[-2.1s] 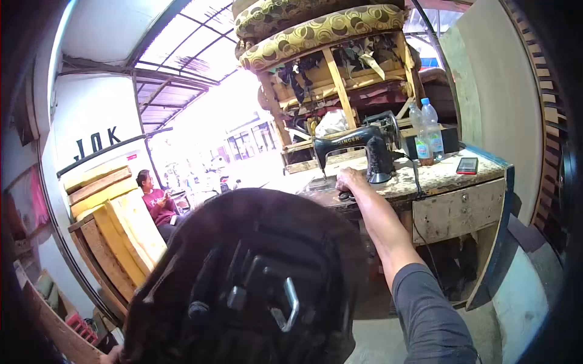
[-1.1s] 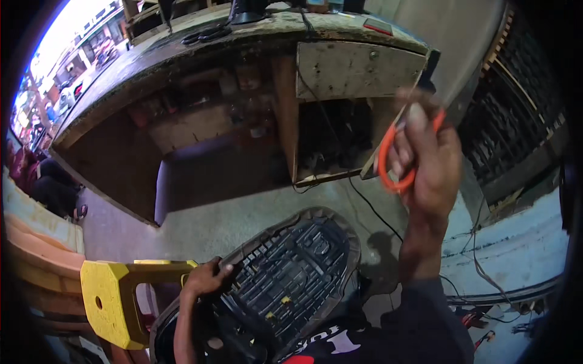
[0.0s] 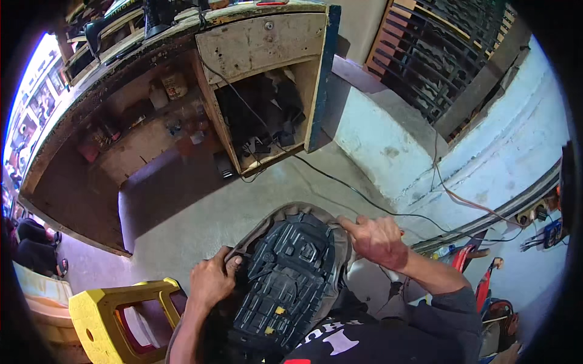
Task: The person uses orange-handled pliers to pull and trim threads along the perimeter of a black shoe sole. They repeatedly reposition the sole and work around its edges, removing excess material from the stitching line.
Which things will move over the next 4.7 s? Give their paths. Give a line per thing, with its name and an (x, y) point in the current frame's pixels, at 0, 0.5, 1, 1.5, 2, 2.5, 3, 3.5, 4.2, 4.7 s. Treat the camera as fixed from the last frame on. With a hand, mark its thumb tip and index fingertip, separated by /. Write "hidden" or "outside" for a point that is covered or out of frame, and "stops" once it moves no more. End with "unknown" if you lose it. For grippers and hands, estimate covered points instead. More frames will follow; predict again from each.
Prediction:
motorcycle seat with black base and brown cover: (278, 287) (278, 283) (278, 284) (277, 285) (275, 284) (274, 283) (276, 285) (242, 265) (235, 266) (232, 264)
orange-handled scissors: (375, 233) (376, 224) (369, 222) (379, 231) (350, 228) (370, 239) (377, 252) (321, 218) (332, 206) (338, 197)
left hand: (237, 259)/(230, 256) (240, 256)/(233, 252) (231, 257)/(224, 257) (237, 259)/(228, 254) (231, 257)/(224, 253) (228, 261)/(221, 259) (228, 262)/(219, 256) (190, 231)/(179, 223) (284, 245)/(288, 226) (281, 242)/(287, 220)
right hand: (355, 230)/(347, 222) (352, 232)/(346, 221) (347, 228)/(340, 222) (359, 235)/(354, 228) (341, 230)/(337, 230) (340, 240)/(341, 232) (353, 257)/(355, 252) (313, 221)/(304, 210) (304, 217)/(307, 213) (312, 207)/(312, 204)

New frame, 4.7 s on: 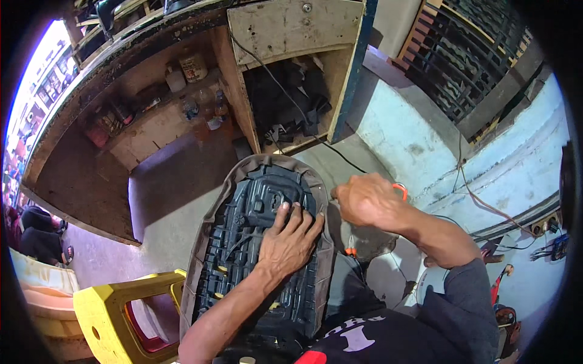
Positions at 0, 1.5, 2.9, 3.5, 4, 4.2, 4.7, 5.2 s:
motorcycle seat with black base and brown cover: (258, 259) (250, 259) (250, 260) (249, 264) (250, 265) (249, 263) (247, 265) (245, 265)
orange-handled scissors: (373, 193) (341, 210) (338, 214) (352, 223) (359, 233) (354, 238) (348, 245) (348, 256)
left hand: (312, 237)/(319, 214) (300, 235)/(304, 219) (296, 248)/(308, 238) (295, 248)/(303, 240) (297, 251)/(304, 242) (297, 250)/(305, 243) (297, 247)/(303, 240) (296, 245)/(302, 239)
right hand: (347, 202)/(346, 198) (317, 208)/(319, 207) (318, 217)/(319, 222) (319, 228)/(316, 224) (330, 239)/(325, 236) (324, 240)/(327, 239) (330, 242)/(329, 238) (322, 252)/(327, 249)

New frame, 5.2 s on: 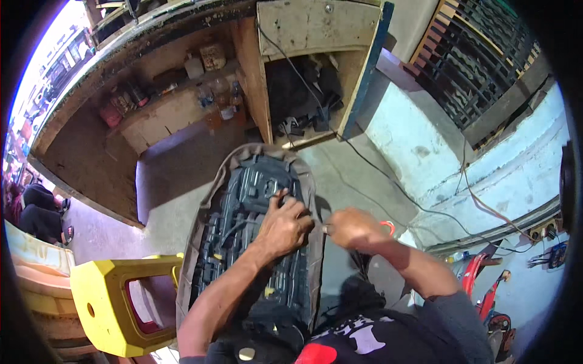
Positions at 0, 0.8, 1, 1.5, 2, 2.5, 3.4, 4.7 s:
orange-handled scissors: (362, 228) (337, 234) (354, 241) (342, 226) (341, 210) (328, 221) stops
orange-handled pliers: (355, 240) (355, 240) (355, 240) (355, 240) (355, 240) (354, 245) (335, 270) (335, 257)
left hand: (303, 231)/(310, 225) (294, 236)/(301, 231) (296, 235)/(302, 230) (294, 234)/(300, 227) (292, 239)/(301, 229) (291, 240)/(303, 227) (294, 241)/(304, 228) (297, 241)/(304, 228)
right hand: (329, 239)/(333, 238) (320, 242)/(325, 241) (328, 250)/(333, 249) (318, 244)/(317, 243) (330, 229)/(332, 222) (344, 253)/(349, 245) (340, 285)/(326, 278) (330, 270)/(332, 265)

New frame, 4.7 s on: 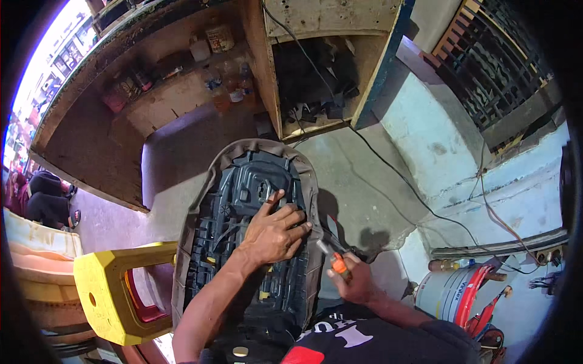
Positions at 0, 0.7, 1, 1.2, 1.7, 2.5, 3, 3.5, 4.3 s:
orange-handled pliers: (338, 263) (327, 260) (335, 260) (327, 262) (338, 260) (339, 233) (339, 233) (328, 227) (324, 209)
right hand: (333, 273)/(335, 267) (325, 271)/(324, 273) (350, 255)/(331, 255) (347, 250)/(328, 261) (338, 266)/(329, 258) (339, 251)/(343, 237) (335, 247)/(337, 235) (338, 229)/(344, 219) (340, 196)/(339, 202)

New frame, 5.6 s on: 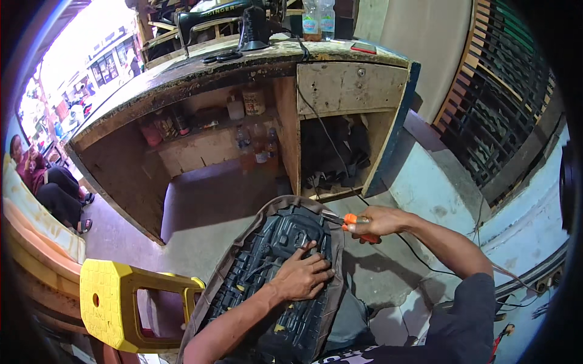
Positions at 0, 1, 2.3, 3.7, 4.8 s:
motorcycle seat with black base and brown cover: (271, 287) (326, 295) stops
orange-handled scissors: hidden hidden (417, 289) (416, 249) (420, 232)
left hand: (321, 284)/(334, 273) (300, 258)/(288, 257) (317, 262)/(301, 260) (328, 248)/(321, 230) (315, 249)/(303, 252)
right hand: (348, 229)/(356, 235) (342, 278)/(347, 276) (417, 298)/(418, 294) (406, 244)/(405, 240) (395, 239)/(394, 233)

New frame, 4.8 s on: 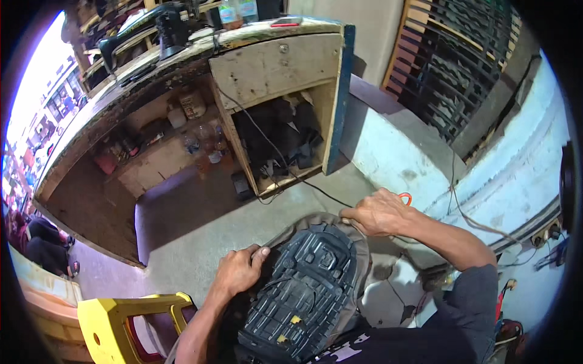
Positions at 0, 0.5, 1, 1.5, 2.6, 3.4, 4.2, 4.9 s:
motorcycle seat with black base and brown cover: (293, 296) (295, 294) (295, 294) (295, 294) (293, 300) (292, 302) (291, 302) (288, 306)
orange-handled scissors: (383, 207) (359, 213) (386, 210) (355, 217) (362, 225) (356, 218) (355, 220) (379, 206)
left hand: (265, 248)/(259, 251) (271, 252)/(264, 254) (269, 253)/(262, 256) (271, 252)/(262, 254) (270, 257)/(263, 258) (280, 257)/(272, 257) (280, 258)/(271, 257) (283, 256)/(275, 254)
right hand: (354, 220)/(352, 214) (343, 224)/(353, 222) (361, 228)/(358, 220) (344, 223)/(353, 224) (353, 231)/(359, 235) (345, 232)/(353, 227) (344, 225)/(352, 222) (352, 224)/(352, 218)

